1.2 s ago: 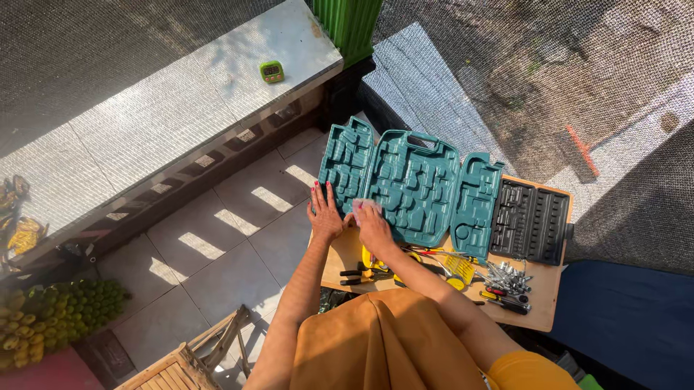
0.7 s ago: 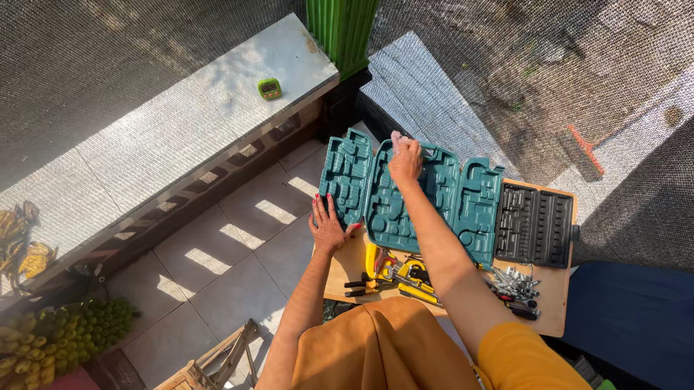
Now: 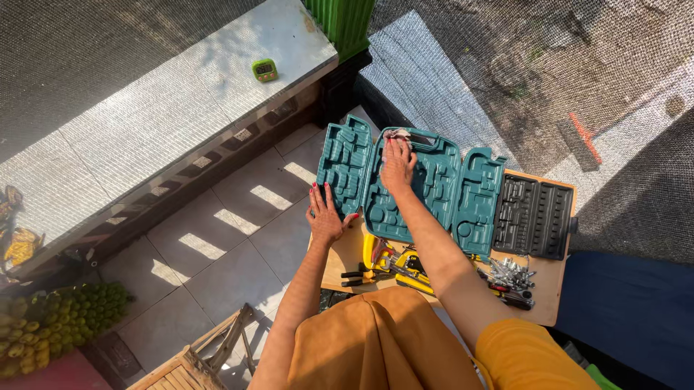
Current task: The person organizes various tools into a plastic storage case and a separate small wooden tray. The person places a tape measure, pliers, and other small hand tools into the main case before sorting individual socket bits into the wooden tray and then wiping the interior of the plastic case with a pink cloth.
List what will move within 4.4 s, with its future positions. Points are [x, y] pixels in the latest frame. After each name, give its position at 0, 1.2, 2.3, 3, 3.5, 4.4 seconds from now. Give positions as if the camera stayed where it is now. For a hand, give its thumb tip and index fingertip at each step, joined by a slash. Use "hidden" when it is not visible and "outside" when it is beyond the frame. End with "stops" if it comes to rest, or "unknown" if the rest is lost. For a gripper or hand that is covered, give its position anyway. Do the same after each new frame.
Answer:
pink cloth: [395, 138] [381, 183] [374, 220] [391, 215] [379, 219] [408, 218]
right hand: [384, 166]/[388, 141] [382, 197]/[381, 181] [379, 233]/[369, 221] [380, 236]/[384, 220] [373, 239]/[369, 216] [405, 219]/[413, 212]

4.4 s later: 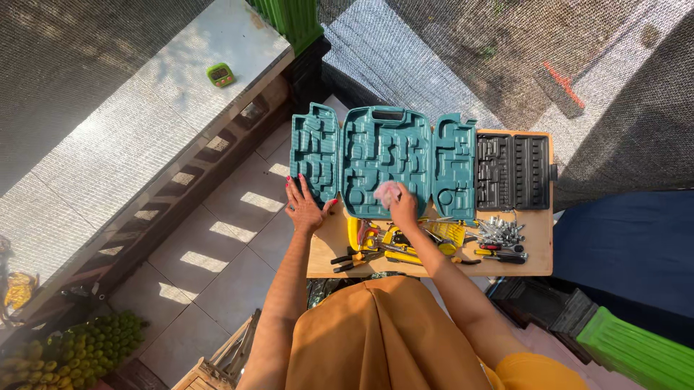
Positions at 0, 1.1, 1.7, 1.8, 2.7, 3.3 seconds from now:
pink cloth: [387, 193] [396, 187] [387, 134] [384, 128] [380, 118] [411, 130]
right hand: [385, 194]/[391, 185] [387, 203]/[386, 191] [392, 149]/[390, 131] [385, 145]/[383, 125] [384, 137]/[379, 122] [409, 138]/[414, 118]

